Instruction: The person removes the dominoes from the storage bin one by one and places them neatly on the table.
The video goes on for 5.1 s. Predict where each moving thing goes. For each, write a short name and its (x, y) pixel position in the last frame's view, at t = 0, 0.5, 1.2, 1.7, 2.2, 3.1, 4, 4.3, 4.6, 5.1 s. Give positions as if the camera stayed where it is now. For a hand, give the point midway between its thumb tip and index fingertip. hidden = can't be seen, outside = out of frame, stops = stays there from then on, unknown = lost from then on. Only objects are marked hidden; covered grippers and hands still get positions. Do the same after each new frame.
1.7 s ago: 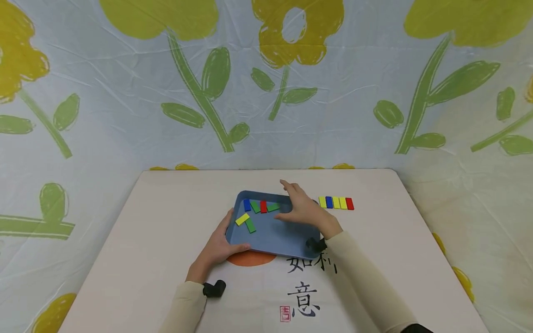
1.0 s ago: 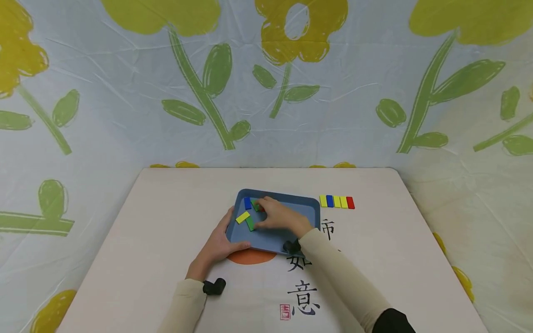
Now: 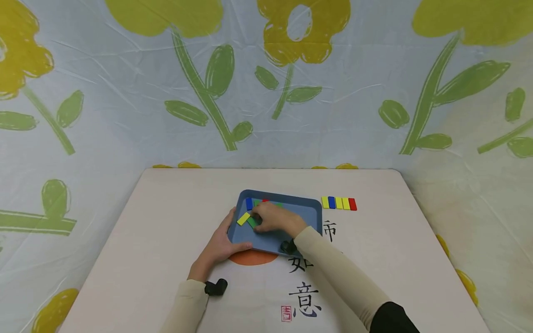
green domino: (253, 222) (258, 217) (277, 204) (295, 202) (316, 199) (359, 202) stops
right hand: (252, 224) (259, 218) (278, 206) (295, 204) (318, 201) (361, 205) (362, 205) (358, 198) (344, 192) (308, 194)

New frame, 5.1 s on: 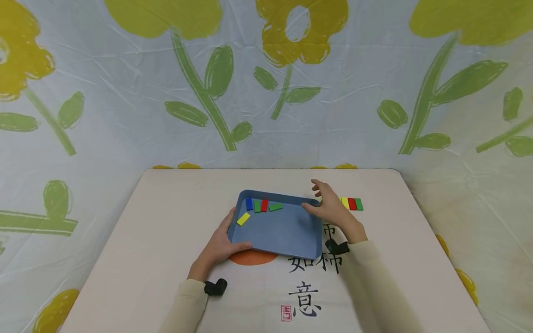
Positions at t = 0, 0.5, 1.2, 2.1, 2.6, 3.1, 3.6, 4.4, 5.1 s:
yellow domino: (243, 218) (243, 218) (243, 218) (240, 221) (239, 223) (239, 222) (239, 221) (243, 220) (271, 211)
right hand: (308, 193) (275, 203) (253, 222) (245, 223) (243, 223) (244, 223) (243, 223) (243, 222) (270, 214)

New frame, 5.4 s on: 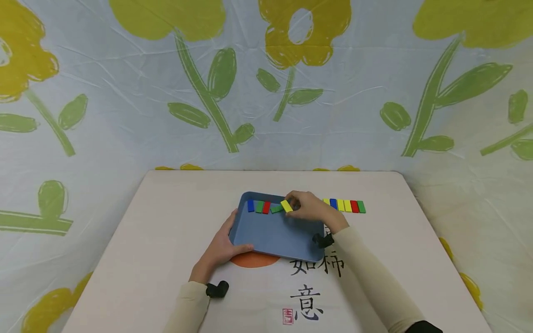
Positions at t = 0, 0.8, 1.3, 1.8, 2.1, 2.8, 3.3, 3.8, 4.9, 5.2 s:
yellow domino: (286, 206) (336, 198) (361, 202) (368, 205) stops
right hand: (286, 209) (337, 201) (360, 204) (370, 208) (370, 208) (356, 196) (329, 194) (295, 201) (279, 215) (278, 217)

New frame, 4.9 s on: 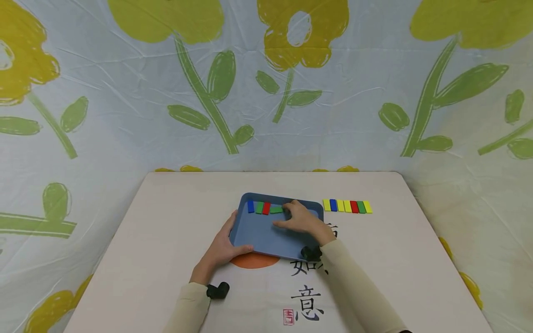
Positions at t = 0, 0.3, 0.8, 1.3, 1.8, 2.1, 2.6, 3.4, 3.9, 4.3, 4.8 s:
green domino: (277, 210) (275, 211) (273, 213) (274, 214) (277, 214) (285, 212) (314, 203) (355, 201) (368, 202) (375, 204) (375, 205)
right hand: (279, 216) (278, 218) (272, 214) (272, 216) (276, 217) (284, 215) (313, 206) (356, 203) (368, 205) (375, 207) (376, 208)

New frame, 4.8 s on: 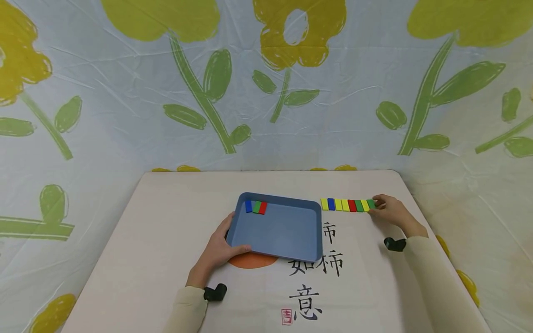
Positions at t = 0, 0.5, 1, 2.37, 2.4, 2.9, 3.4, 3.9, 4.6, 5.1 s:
right hand: (373, 207) (366, 196) (346, 186) (266, 213) (265, 213) (258, 213) (260, 213) (259, 215) (264, 213) (274, 210)

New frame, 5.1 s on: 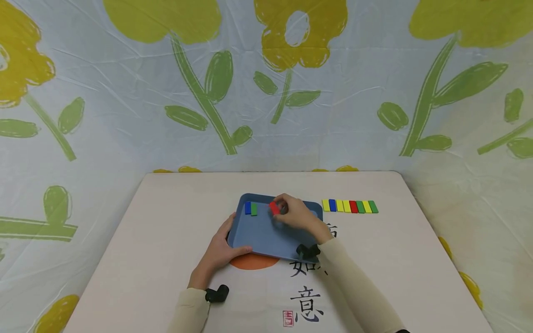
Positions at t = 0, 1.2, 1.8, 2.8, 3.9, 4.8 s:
red domino: (274, 208) (343, 206) (374, 207) (379, 205) stops
right hand: (275, 211) (346, 208) (375, 209) (382, 207) (341, 186) (275, 204)

